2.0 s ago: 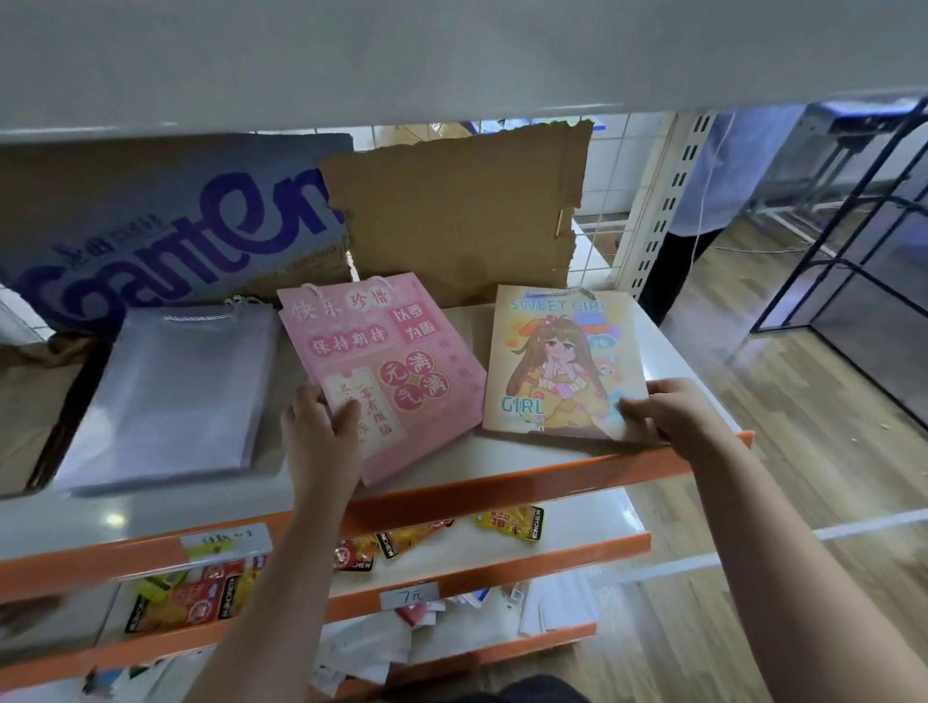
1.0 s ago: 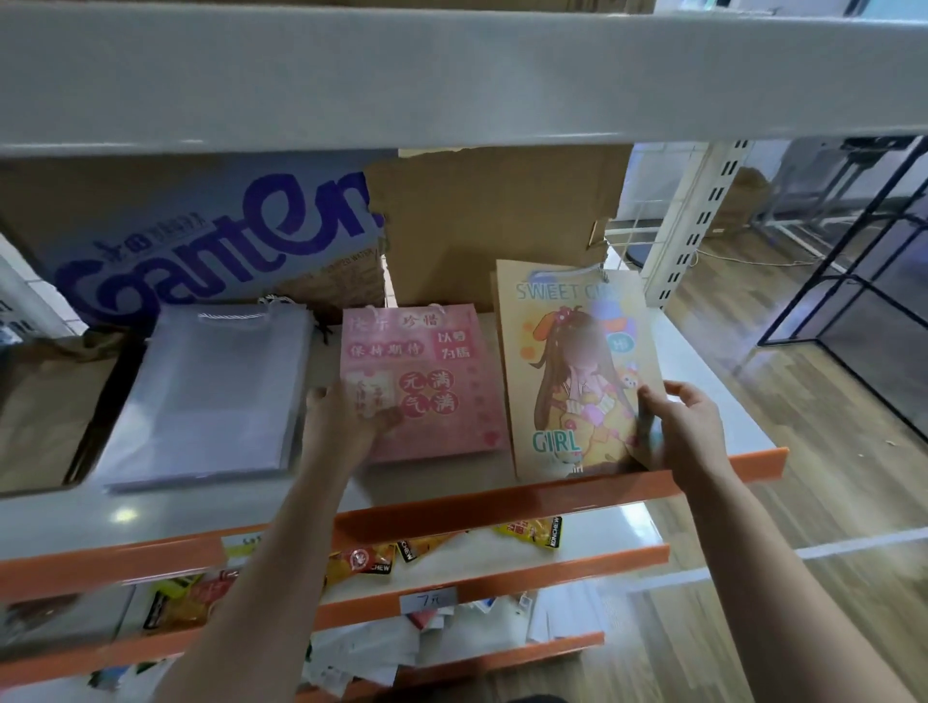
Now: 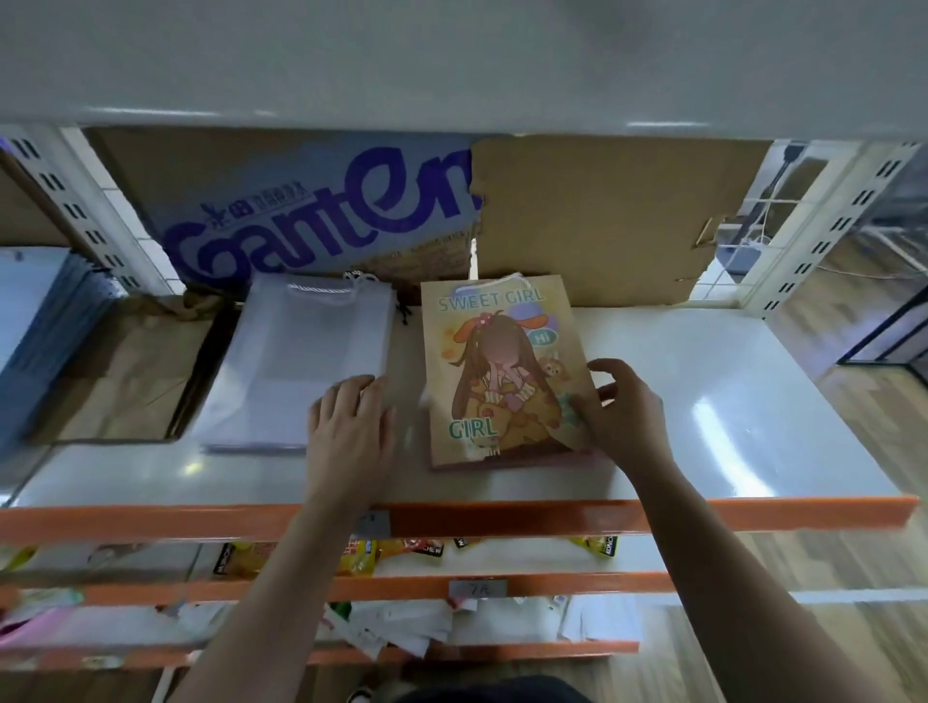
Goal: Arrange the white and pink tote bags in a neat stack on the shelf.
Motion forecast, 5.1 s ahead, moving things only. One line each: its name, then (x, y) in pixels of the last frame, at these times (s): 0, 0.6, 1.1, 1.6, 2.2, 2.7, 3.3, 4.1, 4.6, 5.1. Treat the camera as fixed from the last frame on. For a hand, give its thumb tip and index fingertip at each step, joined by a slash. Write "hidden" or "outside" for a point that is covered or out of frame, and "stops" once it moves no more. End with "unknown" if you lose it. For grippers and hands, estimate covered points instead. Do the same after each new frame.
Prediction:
yellow Sweet Girl gift bag: (505, 370) (513, 364) (519, 328) stops
left hand: (385, 412)/(376, 388) (376, 418)/(363, 400) outside outside outside outside outside outside outside outside
right hand: (573, 389)/(589, 361) (523, 390)/(522, 375) (149, 455)/(132, 438) outside outside outside outside outside outside outside

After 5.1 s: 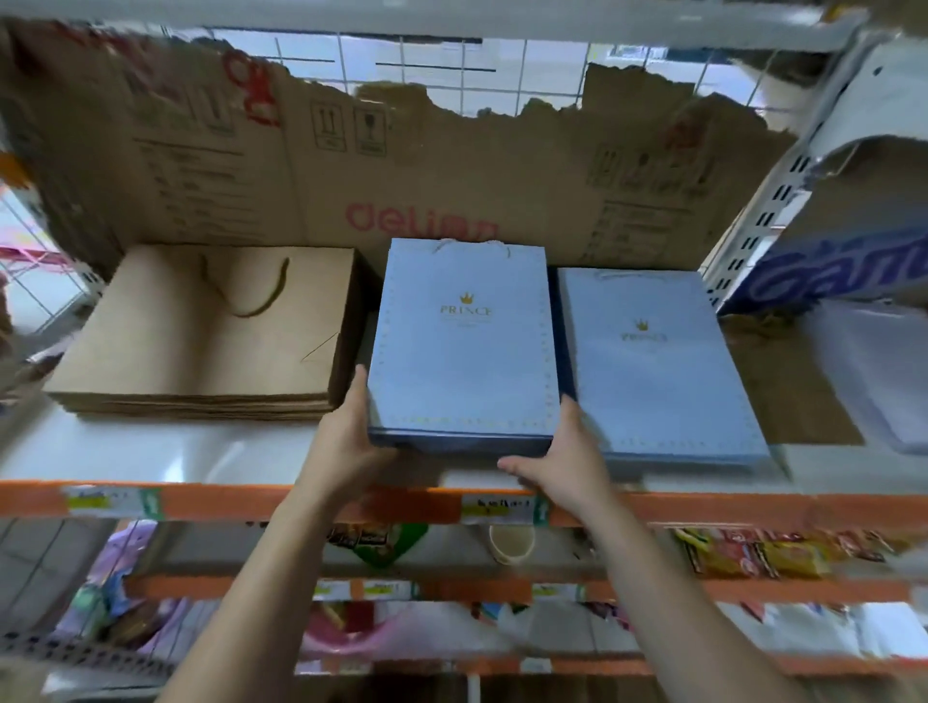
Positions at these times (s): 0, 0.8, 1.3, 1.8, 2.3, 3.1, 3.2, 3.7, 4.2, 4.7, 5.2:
stack of large blue Prince bags: (464, 336) (448, 328) (450, 329) (424, 332) stops
stack of smaller blue Prince bags: (657, 359) (657, 359) (657, 359) (657, 359) (641, 361) (611, 358) (610, 355) (613, 354) (615, 357) (573, 350) (573, 350)
left hand: (409, 448)/(369, 358) (404, 444)/(369, 361) (372, 446)/(354, 364) (393, 407)/(401, 349) (650, 476)/(584, 375) (624, 457)/(554, 377) (620, 451)/(554, 375) (637, 438)/(567, 380) (608, 443)/(561, 379) (699, 436)/(688, 380) (816, 426)/(777, 376)
right hand: (494, 457)/(553, 388) (470, 434)/(533, 368) (495, 451)/(534, 377) (625, 421)/(608, 382) (707, 459)/(737, 398) (689, 452)/(711, 391) (687, 443)/(710, 388) (686, 453)/(717, 393) (689, 466)/(721, 396) (812, 459)/(805, 426) (882, 442)/(866, 411)

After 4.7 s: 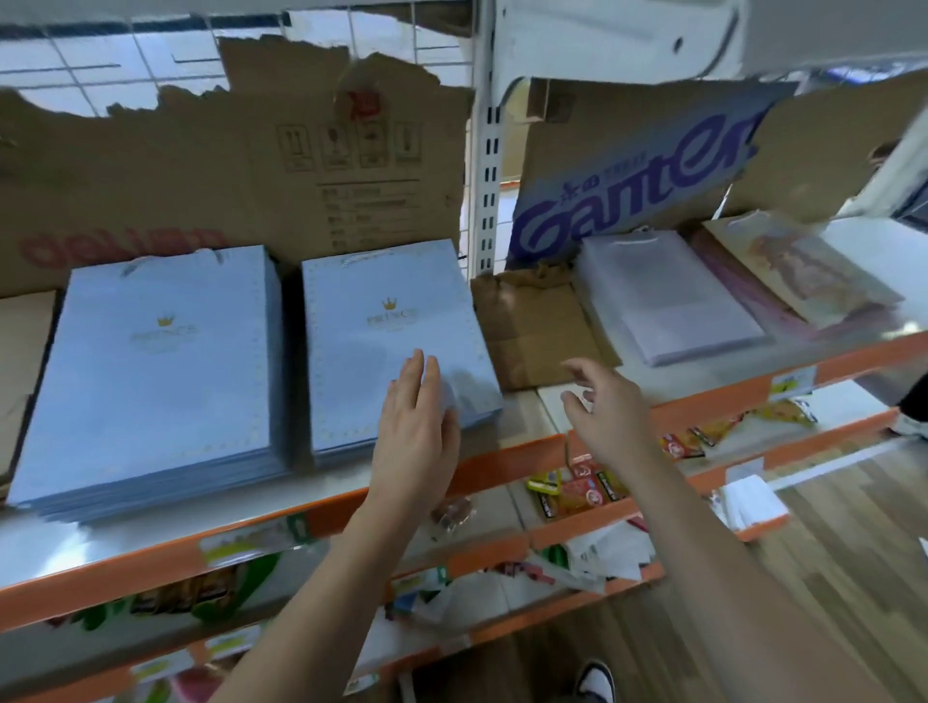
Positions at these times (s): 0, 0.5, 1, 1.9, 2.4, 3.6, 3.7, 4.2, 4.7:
pink gift bag with Chinese lettering: (754, 297) (754, 297) (754, 297) (754, 297) (754, 297) (817, 326) (813, 327) (798, 322) (804, 315)
yellow Sweet Girl gift bag: (798, 268) (798, 268) (798, 268) (798, 268) (798, 268) (788, 266) (784, 266) (774, 260) (793, 253)
stack of small brown paper bags: (536, 328) (536, 328) (558, 312) (545, 319) stops
left hand: (447, 403)/(429, 350) (575, 359)/(539, 320) (584, 363)/(536, 317) (610, 339)/(575, 296) (708, 349)/(649, 289) (860, 319)/(791, 260) (842, 318)/(781, 268) (818, 309)/(776, 271) (822, 298)/(795, 278)
right hand: (568, 392)/(561, 363) (632, 359)/(621, 333) (610, 357)/(602, 324) (664, 322)/(653, 298) (739, 335)/(735, 293) (877, 285)/(874, 269) (877, 297)/(871, 278) (872, 295)/(857, 274) (871, 281)/(852, 275)

